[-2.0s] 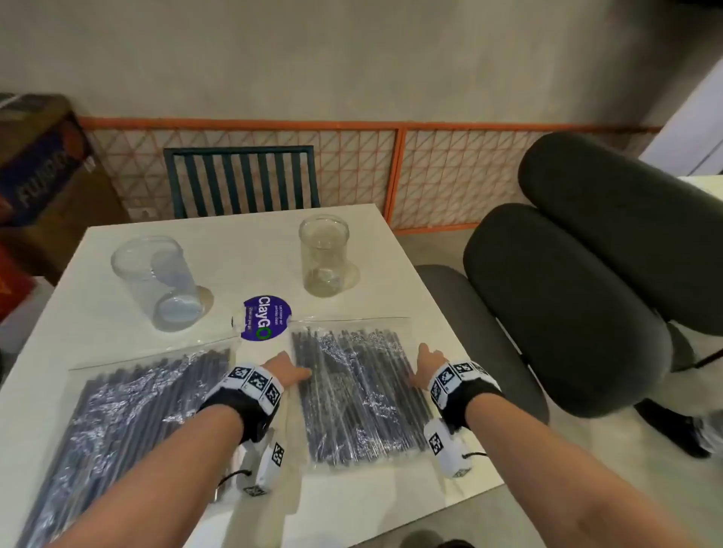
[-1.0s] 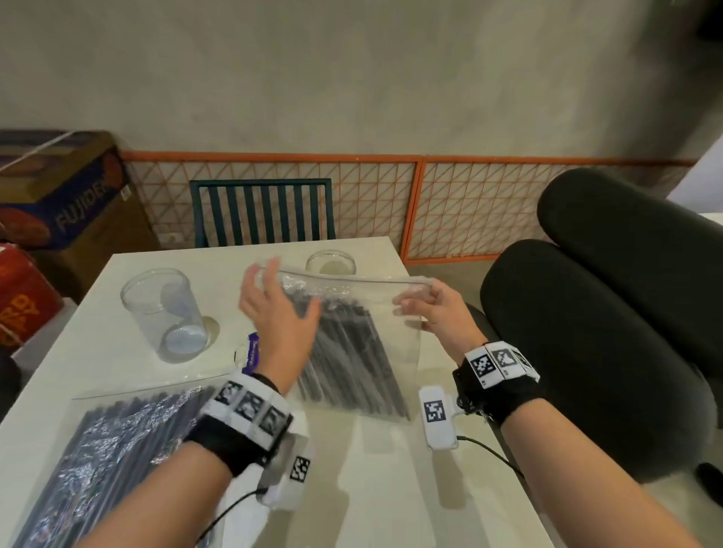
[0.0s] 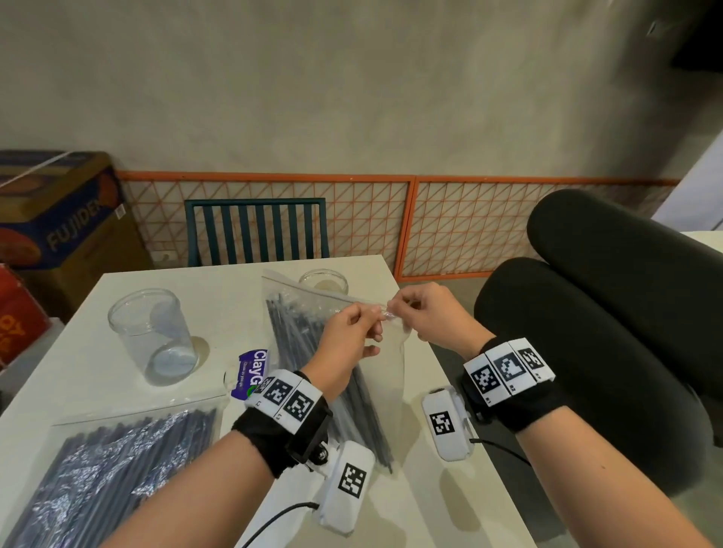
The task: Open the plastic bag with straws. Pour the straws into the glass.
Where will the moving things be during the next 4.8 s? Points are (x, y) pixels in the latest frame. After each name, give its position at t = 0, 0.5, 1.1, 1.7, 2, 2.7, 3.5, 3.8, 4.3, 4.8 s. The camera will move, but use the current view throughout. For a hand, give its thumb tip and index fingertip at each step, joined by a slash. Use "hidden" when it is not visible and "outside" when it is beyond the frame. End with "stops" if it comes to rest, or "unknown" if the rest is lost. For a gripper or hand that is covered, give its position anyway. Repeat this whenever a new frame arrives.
left hand: (378, 306)/(389, 317) (382, 321)/(390, 332) (346, 310)/(355, 315) (321, 309)/(330, 313) (313, 294)/(324, 307) (290, 325)/(291, 336) (304, 316)/(313, 331) (284, 324)/(298, 335) (280, 336)/(296, 329) (302, 335)/(297, 349)
right hand: (392, 297)/(391, 317) (390, 290)/(385, 298) (395, 279)/(385, 283) (365, 275)/(355, 282) (316, 290)/(310, 297) (359, 272)/(351, 280) (376, 301)/(372, 311) (356, 305)/(361, 320) (364, 344)/(366, 316) (349, 358)/(348, 338)

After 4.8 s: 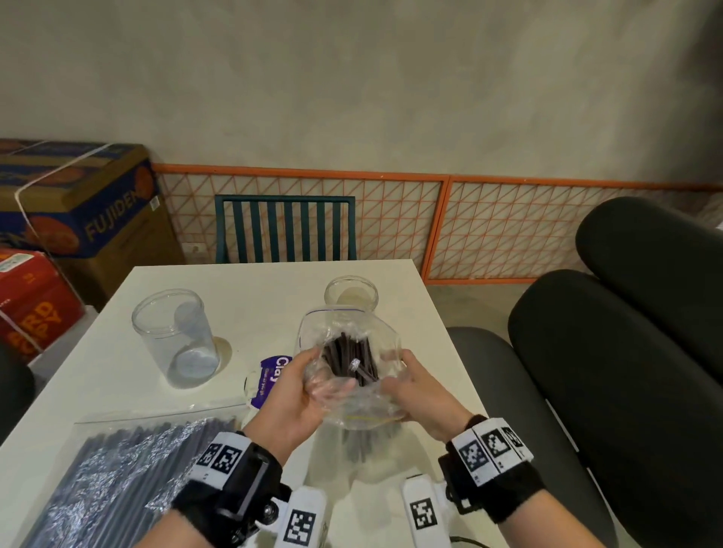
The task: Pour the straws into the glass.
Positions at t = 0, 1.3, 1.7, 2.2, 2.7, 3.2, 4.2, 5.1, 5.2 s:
clear zip plastic bag: (355, 393) (361, 416) (361, 403) (380, 337) (359, 218) (352, 192) (353, 244) (348, 227) (348, 226)
bunch of wrapped black straws: (354, 384) (354, 397) (350, 382) (377, 346) (361, 274) (352, 196) (353, 256) (350, 295) (350, 295)
left hand: (328, 353)/(323, 368) (315, 394)/(325, 390) (324, 393)/(329, 394) (310, 314)/(352, 331) (346, 235)/(366, 248) (359, 218)/(346, 183) (362, 260)/(342, 239) (352, 238)/(320, 208) (352, 238)/(318, 207)
right hand: (378, 382)/(378, 358) (398, 379)/(374, 377) (402, 382)/(393, 389) (426, 288)/(397, 294) (353, 233)/(378, 190) (360, 215)/(367, 181) (361, 261)/(363, 241) (389, 251)/(380, 230) (393, 252)/(381, 231)

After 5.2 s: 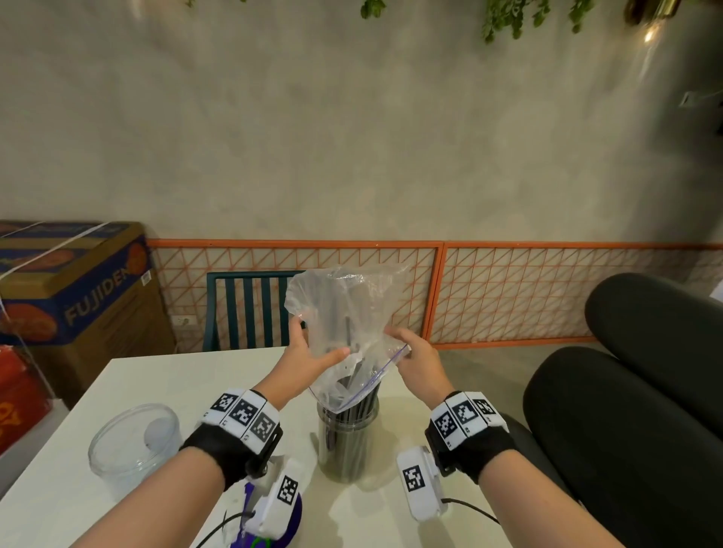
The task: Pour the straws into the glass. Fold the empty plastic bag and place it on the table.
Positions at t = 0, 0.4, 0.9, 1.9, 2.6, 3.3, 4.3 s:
clear zip plastic bag: (347, 328) (349, 292) (335, 336) (409, 506) (429, 530) outside outside
left hand: (351, 346)/(313, 308) (343, 304)/(293, 274) (289, 293)/(302, 309) (359, 466)/(331, 401) (348, 512)/outside outside outside
right hand: (397, 354)/(383, 330) (405, 322)/(399, 287) (424, 430)/(426, 387) (443, 340)/(439, 347) (509, 474)/(497, 488) outside outside

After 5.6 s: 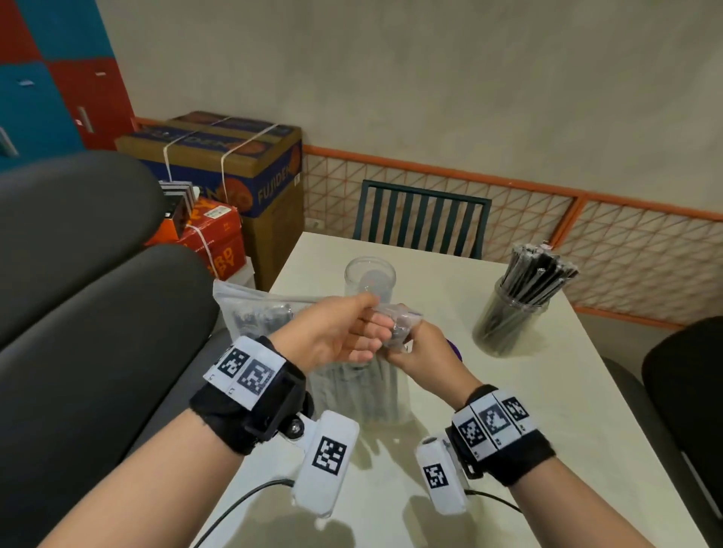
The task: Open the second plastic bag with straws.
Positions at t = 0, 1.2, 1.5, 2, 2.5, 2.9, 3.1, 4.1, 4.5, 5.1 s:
clear zip plastic bag: (328, 356) (347, 346) (356, 335) (370, 323) (379, 334) (379, 317) (382, 317) (398, 326) (392, 327) (390, 329)
bunch of wrapped black straws: (330, 364) (348, 352) (356, 340) (371, 328) (379, 339) (380, 323) (383, 324) (402, 335) (393, 332) (394, 329)
left hand: (380, 295)/(392, 326) (397, 308)/(406, 324) (403, 306)/(411, 320) (419, 319)/(428, 332) (382, 288)/(390, 301) (395, 307)/(399, 319) (395, 307)/(404, 321) (352, 285)/(364, 305) (343, 283)/(350, 305) (344, 297)/(335, 287)
right hand: (377, 348)/(365, 323) (418, 299)/(427, 311) (413, 304)/(414, 317) (402, 294)/(401, 301) (395, 293)/(393, 300) (417, 269)/(410, 273) (388, 285)/(378, 287) (383, 280)/(376, 288) (361, 283)/(358, 294) (376, 285)/(372, 297)

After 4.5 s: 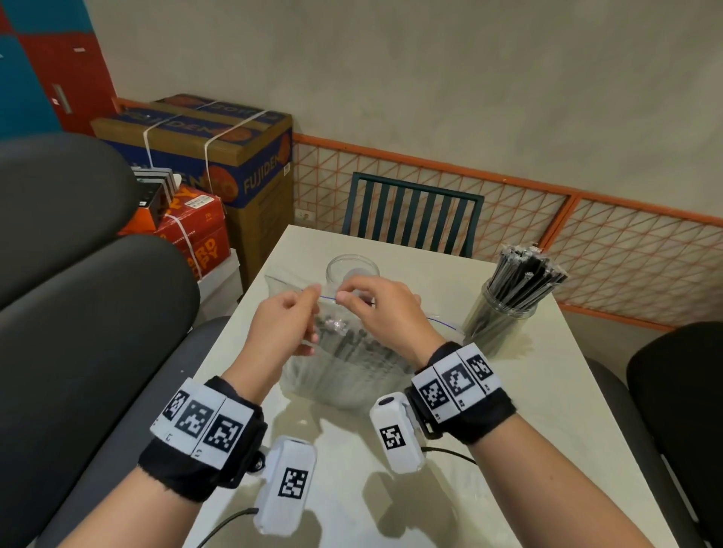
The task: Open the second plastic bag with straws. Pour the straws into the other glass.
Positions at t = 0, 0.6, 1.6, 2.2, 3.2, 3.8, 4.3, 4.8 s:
clear zip plastic bag: (350, 353) (352, 351) (361, 337) (358, 358) (357, 386) (354, 378) (355, 386) (357, 386)
bunch of wrapped black straws: (350, 359) (355, 351) (367, 328) (356, 346) (359, 371) (354, 358) (356, 367) (370, 362)
left hand: (317, 286)/(323, 311) (318, 301)/(309, 289) (321, 362)/(322, 336) (322, 340)/(332, 346) (322, 349)/(318, 359) (315, 372)/(320, 359) (325, 364)/(308, 350) (304, 377)/(320, 360)
right hand: (335, 288)/(333, 298) (352, 290)/(348, 302) (408, 328)/(407, 306) (383, 333)/(362, 323) (396, 343)/(392, 353) (392, 361)/(375, 345) (413, 351)/(405, 357) (395, 342)/(373, 345)

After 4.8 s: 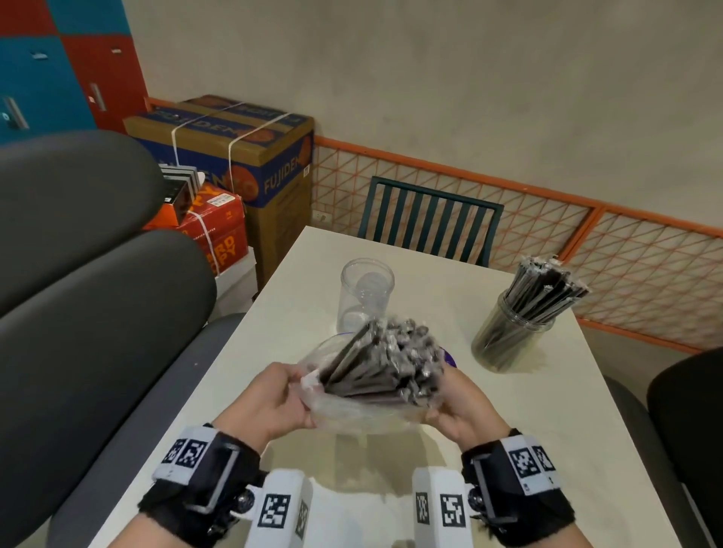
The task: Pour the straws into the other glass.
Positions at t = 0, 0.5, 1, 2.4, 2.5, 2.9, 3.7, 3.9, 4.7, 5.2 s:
clear zip plastic bag: (367, 390) (371, 311) (364, 216) (390, 142) (394, 143) (383, 177) (379, 192) (381, 189) (383, 204) (397, 209)
bunch of wrapped black straws: (382, 367) (357, 356) (364, 277) (383, 172) (387, 173) (380, 202) (377, 215) (379, 209) (382, 214) (389, 232)
left hand: (315, 378)/(332, 362) (347, 281)/(396, 290) (358, 246)/(372, 242) (383, 175)/(385, 171) (389, 179)/(380, 163) (378, 209)/(367, 183) (374, 219)/(362, 195) (375, 219)/(362, 189) (369, 217)/(353, 201) (372, 250)/(371, 212)
right hand: (407, 348)/(386, 350) (376, 292)/(390, 291) (374, 229)/(372, 238) (390, 176)/(386, 160) (392, 182)/(400, 158) (381, 212)/(397, 185) (367, 249)/(404, 202) (368, 250)/(401, 198) (367, 255)/(398, 220) (377, 264)/(410, 225)

